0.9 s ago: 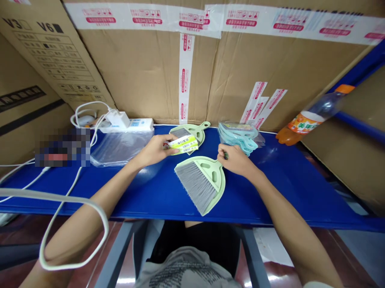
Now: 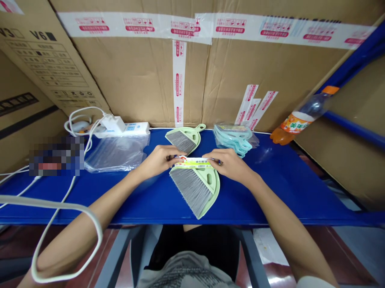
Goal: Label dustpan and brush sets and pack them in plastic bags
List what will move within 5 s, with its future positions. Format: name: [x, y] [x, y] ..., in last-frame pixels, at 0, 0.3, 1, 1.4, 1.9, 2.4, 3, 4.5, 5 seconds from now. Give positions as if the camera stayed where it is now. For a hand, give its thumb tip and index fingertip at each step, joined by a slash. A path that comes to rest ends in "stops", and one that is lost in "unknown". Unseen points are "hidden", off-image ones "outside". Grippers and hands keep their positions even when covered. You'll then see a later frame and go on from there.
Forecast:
yellow-green paper label: [193, 162] [195, 162] [261, 179] [254, 179] [247, 174] [236, 179] stops
green hand brush with grey bristles: [198, 183] [198, 183] [198, 183] [198, 183] [198, 183] [196, 183] [193, 182] [203, 170] [205, 177]
green dustpan: [208, 192] [208, 192] [208, 192] [208, 192] [208, 192] [208, 191] [206, 190] [181, 183] [174, 184]
left hand: [184, 160]/[188, 157] [184, 159]/[187, 159] [182, 154]/[185, 155] [181, 154]/[184, 156] [180, 155]/[185, 157] [193, 177]/[197, 172] [189, 165]/[195, 168] [188, 159]/[192, 161] [182, 161]/[190, 161]
right hand: [209, 159]/[201, 160] [208, 159]/[203, 165] [273, 188]/[276, 185] [270, 185]/[269, 182] [249, 170]/[258, 158] [210, 159]/[207, 156] [197, 173]/[204, 160] [199, 155]/[199, 157] [200, 164]/[197, 160]

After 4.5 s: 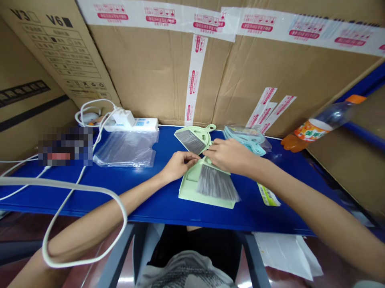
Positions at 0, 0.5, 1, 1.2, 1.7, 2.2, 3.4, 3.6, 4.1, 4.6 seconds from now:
green hand brush with grey bristles: [215, 174] [215, 180] [212, 180] [212, 180] [212, 180] [212, 180] [212, 180] [212, 180] [225, 183] [223, 182]
green dustpan: [194, 186] [186, 186] [186, 185] [181, 186] [181, 186] [181, 186] [181, 186] [181, 186] hidden hidden
green hand brush with grey bristles: [194, 138] [194, 138] [194, 139] [194, 138] [193, 133] [215, 137] [206, 196] [202, 198] [206, 187] [206, 188]
left hand: [199, 161]/[203, 162] [193, 162]/[200, 162] [194, 161]/[200, 163] [194, 161]/[200, 163] [194, 161]/[199, 163] [182, 144]/[187, 145] [197, 161]/[199, 159] [199, 169]/[200, 172] [203, 174]/[206, 169] [207, 171]/[207, 171]
right hand: [211, 157]/[210, 159] [211, 166]/[207, 161] [200, 130]/[200, 126] [196, 130]/[195, 125] [199, 124]/[199, 123] [212, 130]/[209, 129] [200, 164]/[201, 151] [203, 165]/[203, 155] [212, 154]/[209, 151] [213, 151]/[211, 153]

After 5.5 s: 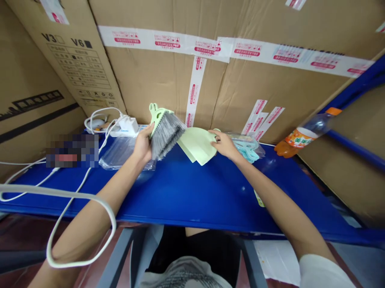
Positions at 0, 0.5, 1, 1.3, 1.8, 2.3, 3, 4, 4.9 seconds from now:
green dustpan: [200, 145] [193, 146] [194, 148] [194, 148] [191, 141] [187, 143] [191, 138] [186, 139] [184, 139]
green hand brush with grey bristles: [162, 127] [162, 126] [162, 128] [163, 128] [162, 128] [161, 127] [161, 129] [199, 176] [212, 140]
left hand: [158, 124]/[160, 123] [157, 123]/[157, 123] [157, 124]/[157, 124] [158, 124]/[158, 123] [158, 124]/[157, 123] [159, 124]/[158, 121] [159, 124]/[158, 122] [194, 153]/[194, 156] [185, 154]/[187, 152]
right hand: [213, 144]/[208, 132] [205, 143]/[200, 133] [200, 151]/[204, 142] [204, 174]/[196, 152] [188, 159]/[189, 147] [187, 162]/[186, 147] [177, 151]/[180, 139] [210, 155]/[213, 155] [213, 155]/[206, 149]

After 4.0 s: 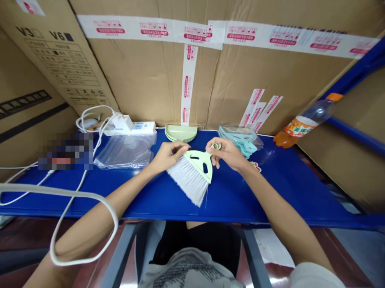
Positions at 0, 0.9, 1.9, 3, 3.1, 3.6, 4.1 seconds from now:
green hand brush with grey bristles: [195, 170] [208, 133] [203, 137] [204, 137] [204, 136] [205, 135] [204, 131]
left hand: [189, 147]/[189, 151] [181, 149]/[183, 147] [179, 149]/[180, 144] stops
right hand: [205, 149]/[208, 148] [210, 148]/[202, 143] [201, 155]/[196, 149] [201, 153]/[203, 141] [201, 152]/[204, 143] [202, 147]/[201, 142] [201, 145]/[200, 141]

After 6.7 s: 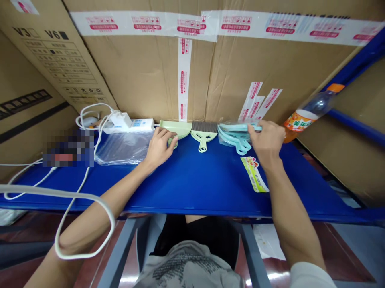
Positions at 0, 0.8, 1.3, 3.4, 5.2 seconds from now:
light blue dustpan and brush set: [236, 129] [194, 137] [192, 139] [205, 169] [199, 178]
clear plastic bag: [237, 128] [188, 140] [186, 143] [189, 109] [122, 149]
yellow-green paper label: [235, 125] [179, 132] [177, 136] [194, 162] [190, 176]
left hand: [177, 137]/[178, 137] [171, 131]/[168, 128] [172, 130]/[175, 134] [194, 160]/[190, 161] [194, 155]/[190, 156]
right hand: [249, 126]/[252, 129] [214, 140]/[228, 147] [211, 143]/[226, 150] [216, 99]/[212, 101] [127, 167]/[125, 148]

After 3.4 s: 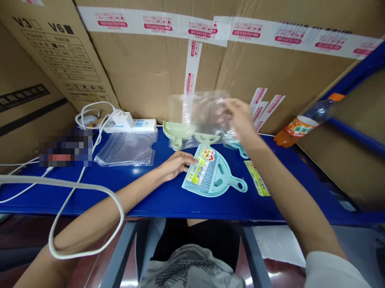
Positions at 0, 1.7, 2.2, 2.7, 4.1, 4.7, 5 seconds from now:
light blue dustpan and brush set: [212, 173] [204, 181] hidden hidden [207, 150] [206, 169] [208, 178]
clear plastic bag: [199, 112] [123, 150] [125, 150] [124, 149] [130, 150] stops
yellow-green paper label: [200, 165] [196, 179] hidden hidden [187, 145] [183, 156] [176, 133]
right hand: [224, 103]/[220, 105] [130, 169]/[127, 149] [121, 166]/[120, 147] [121, 163]/[115, 143] [223, 146]/[217, 145] [224, 168]/[210, 158] [221, 172]/[209, 165]

